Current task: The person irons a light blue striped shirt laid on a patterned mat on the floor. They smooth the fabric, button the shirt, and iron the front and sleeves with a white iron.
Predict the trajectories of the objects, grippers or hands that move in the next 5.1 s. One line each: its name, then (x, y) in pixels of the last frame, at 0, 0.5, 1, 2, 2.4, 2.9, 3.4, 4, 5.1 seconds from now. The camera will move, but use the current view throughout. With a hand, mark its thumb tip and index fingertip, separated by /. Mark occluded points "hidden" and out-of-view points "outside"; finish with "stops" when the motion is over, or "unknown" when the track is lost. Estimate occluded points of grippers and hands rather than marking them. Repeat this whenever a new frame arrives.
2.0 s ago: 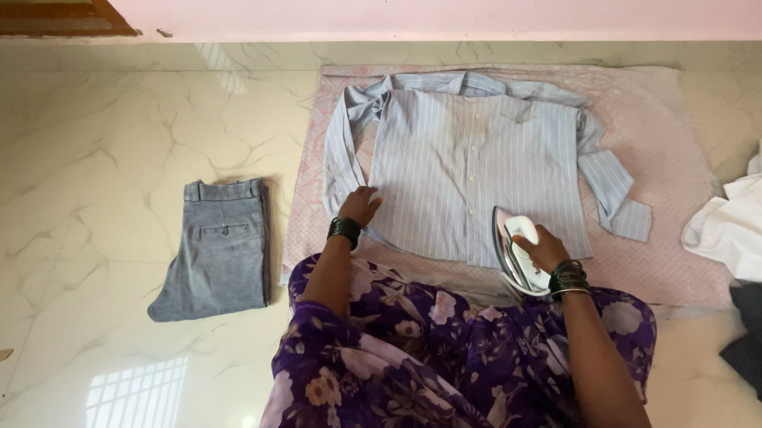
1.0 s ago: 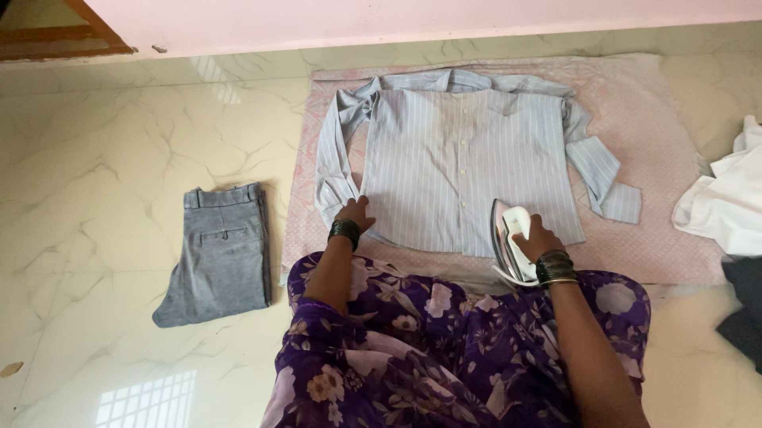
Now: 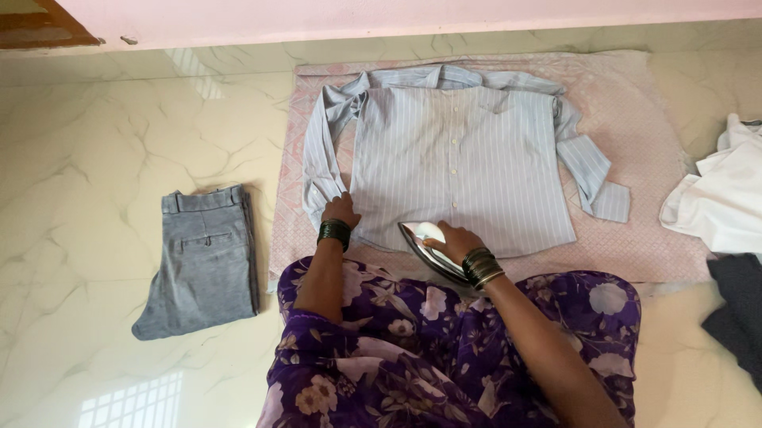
white clothes iron: (433, 248) (497, 239) (503, 233) (492, 239) (469, 225) (421, 205) (405, 194) (390, 209) (381, 171)
left hand: (359, 216)/(346, 200) (420, 245)/(420, 232) (437, 249)/(441, 246) (452, 250)/(438, 249) (358, 206)/(347, 202) (351, 208)/(341, 201) stops
right hand: (424, 241)/(440, 232) (494, 225)/(508, 229) (503, 219)/(517, 229) (487, 222)/(506, 225) (462, 202)/(482, 206) (415, 188)/(434, 189) (396, 177)/(412, 174) (382, 195)/(401, 191) (375, 157)/(378, 133)

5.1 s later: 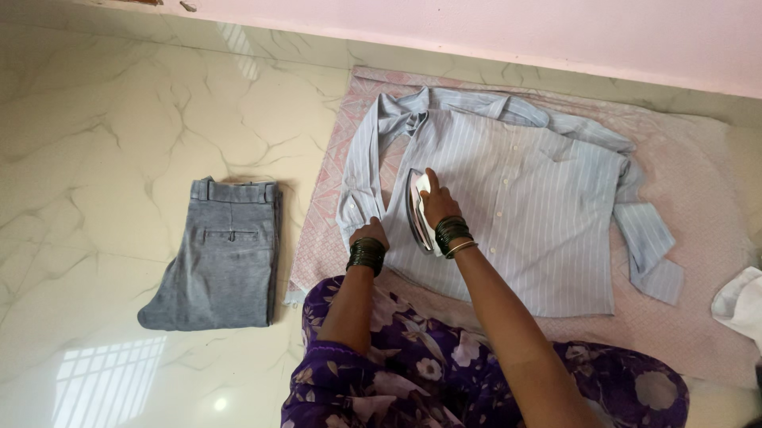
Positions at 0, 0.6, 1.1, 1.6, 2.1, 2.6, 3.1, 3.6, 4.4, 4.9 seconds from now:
white clothes iron: (424, 209) (410, 244) (415, 211) (445, 217) (458, 228) (462, 216) (463, 238) (469, 217) (453, 206) (430, 204)
right hand: (422, 193)/(429, 169) (406, 232)/(406, 205) (414, 196)/(421, 171) (446, 197)/(460, 173) (463, 211)/(482, 188) (468, 196)/(488, 176) (472, 218)/(496, 199) (475, 198)/(497, 180) (449, 193)/(458, 164) (430, 193)/(428, 163)

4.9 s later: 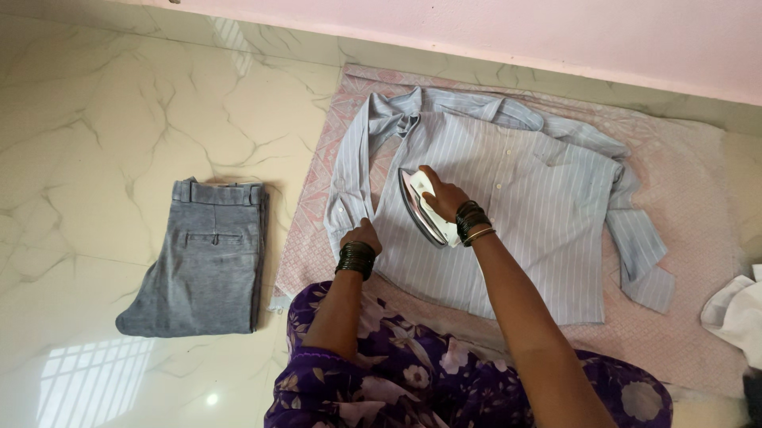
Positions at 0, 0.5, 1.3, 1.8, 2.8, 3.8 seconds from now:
white clothes iron: (426, 207) (411, 227) (415, 268) (426, 259) (453, 271) (433, 288)
left hand: (372, 242)/(364, 228) (372, 244)/(364, 229) (382, 226)/(380, 216) (379, 242)/(387, 231) (381, 242)/(383, 234) (376, 239)/(386, 226)
right hand: (426, 196)/(425, 166) (408, 218)/(403, 187) (412, 259)/(408, 225) (427, 247)/(439, 218) (457, 257)/(482, 232) (441, 289)/(446, 256)

